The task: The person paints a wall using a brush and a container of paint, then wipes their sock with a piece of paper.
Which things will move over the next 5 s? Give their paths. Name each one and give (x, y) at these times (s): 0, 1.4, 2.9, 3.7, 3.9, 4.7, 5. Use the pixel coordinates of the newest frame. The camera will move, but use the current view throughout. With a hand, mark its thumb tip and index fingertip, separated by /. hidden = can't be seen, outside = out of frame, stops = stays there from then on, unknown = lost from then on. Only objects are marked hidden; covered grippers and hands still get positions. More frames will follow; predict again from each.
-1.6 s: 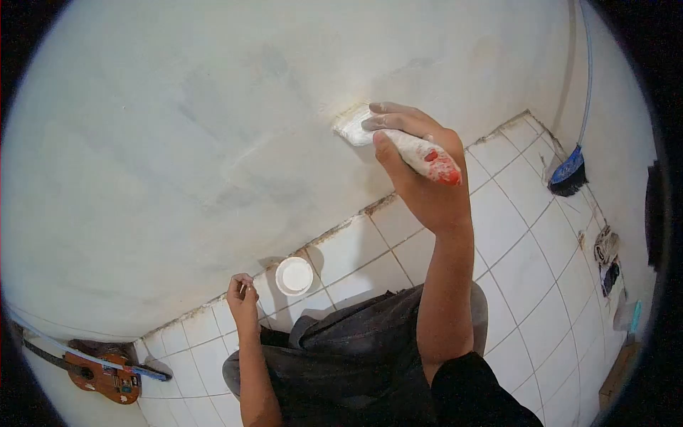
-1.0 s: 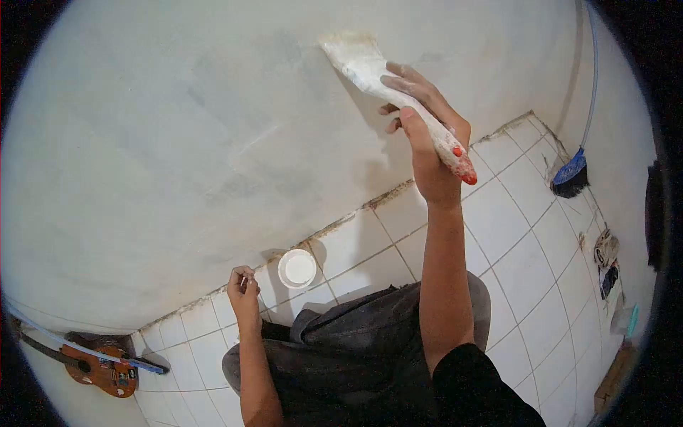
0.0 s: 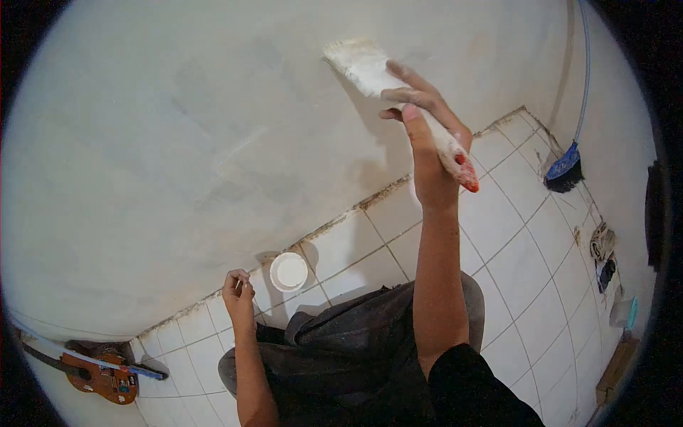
white paintbrush with red-tipped handle: (391, 93) (393, 111) (414, 97) (386, 85) (390, 78) (387, 104) (399, 115)
right hand: (409, 107)/(391, 94) (400, 115)/(388, 107) (436, 90)/(415, 79) (401, 104)/(390, 68) (404, 106)/(395, 66) (391, 112)/(378, 98) (404, 108)/(386, 108)

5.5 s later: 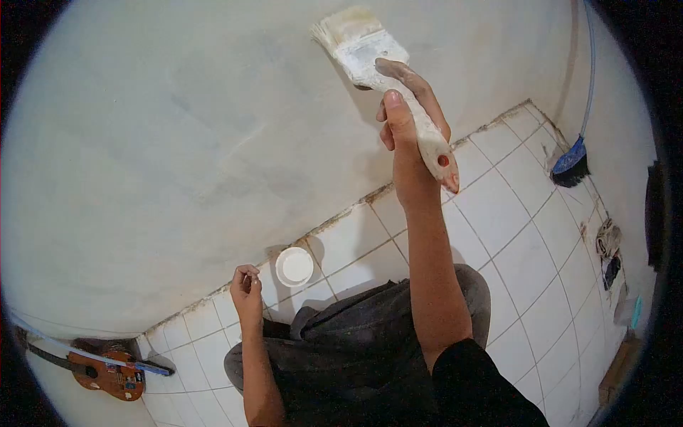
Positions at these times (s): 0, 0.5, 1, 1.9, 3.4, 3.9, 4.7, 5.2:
white paintbrush with red-tipped handle: (386, 81) (396, 100) (423, 88) (366, 143) (273, 254) (275, 256) (277, 250) (294, 204)
right hand: (389, 94)/(377, 78) (411, 99)/(390, 94) (439, 88)/(419, 78) (352, 121)/(350, 128) (269, 264)/(280, 254) (268, 267)/(283, 254) (273, 265)/(291, 253) (286, 198)/(284, 193)

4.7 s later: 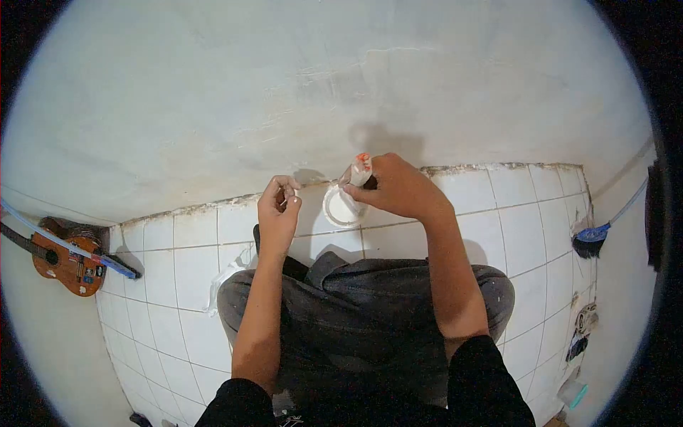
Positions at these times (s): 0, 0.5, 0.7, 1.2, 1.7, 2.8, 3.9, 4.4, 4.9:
white paintbrush with red-tipped handle: (356, 179) (423, 140) (461, 131) (602, 129) (600, 142) (575, 135) (561, 115) (562, 116) (581, 112)
left hand: (296, 196)/(297, 189) (297, 198)/(298, 190) (297, 199)/(298, 190) (297, 195)/(299, 191) (304, 203)/(307, 194) (304, 198)/(304, 196) (309, 200)/(309, 196) unknown
right hand: (349, 195)/(366, 190) (422, 130)/(412, 123) (481, 108)/(454, 97) (616, 177)/(611, 133) (611, 145)/(603, 131) (583, 134)/(574, 117) (566, 110)/(561, 103) (565, 113)/(560, 103) (590, 111)/(582, 98)

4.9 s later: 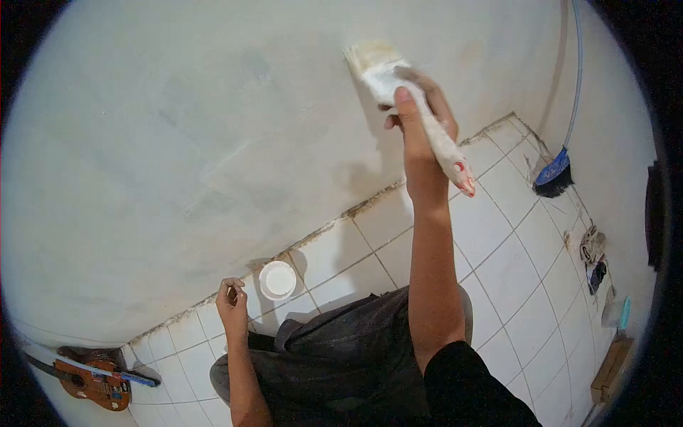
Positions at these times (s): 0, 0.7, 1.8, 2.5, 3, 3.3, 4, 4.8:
white paintbrush with red-tipped handle: (403, 97) (395, 97) (406, 86) (409, 89) (441, 81) (416, 87) (424, 90) (402, 91)
right hand: (409, 88)/(402, 78) (396, 85)/(387, 79) (397, 86)/(407, 60) (399, 90)/(411, 64) (424, 81)/(440, 54) (403, 87)/(413, 57) (408, 91)/(416, 66) (390, 97)/(397, 68)

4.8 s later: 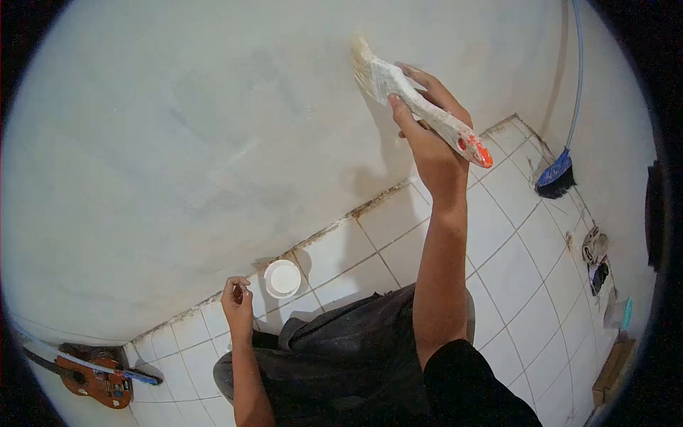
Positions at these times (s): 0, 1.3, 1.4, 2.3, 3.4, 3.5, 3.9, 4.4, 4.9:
white paintbrush with red-tipped handle: (406, 93) (411, 82) (404, 87) (419, 89) (399, 131) (373, 145) (256, 255) (263, 261) (264, 262)
right hand: (395, 99)/(401, 70) (405, 88)/(414, 56) (392, 94)/(402, 64) (412, 95)/(420, 66) (392, 117)/(384, 95) (364, 126)/(358, 102) (251, 275)/(252, 257) (261, 275)/(259, 259) (263, 274)/(263, 260)

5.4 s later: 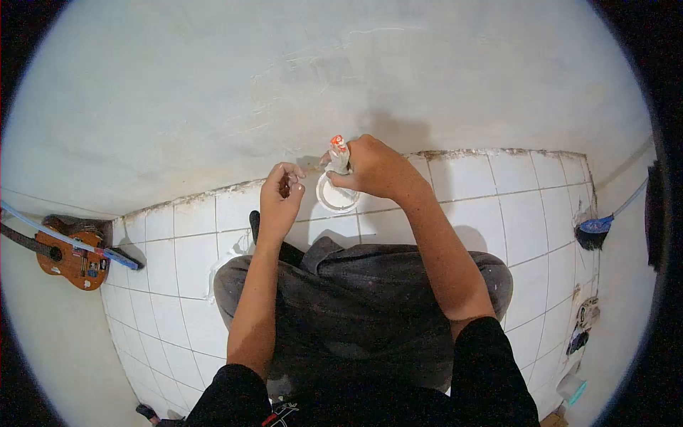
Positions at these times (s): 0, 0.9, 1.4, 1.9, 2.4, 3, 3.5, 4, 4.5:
white paintbrush with red-tipped handle: (338, 165) (415, 99) (525, 83) (567, 86) (334, 21) (377, 49) (363, 62) outside (356, 85)
left hand: (298, 186)/(300, 179) (298, 186)/(299, 177) (301, 188)/(300, 179) (298, 186)/(296, 177) (290, 178)/(286, 171) stops
right hand: (332, 177)/(335, 162) (418, 81)/(401, 74) (544, 80)/(513, 49) (541, 78)/(578, 55) (283, 14)/outside (349, 40)/(391, 19) (331, 52)/(369, 45) outside (329, 76)/(364, 77)

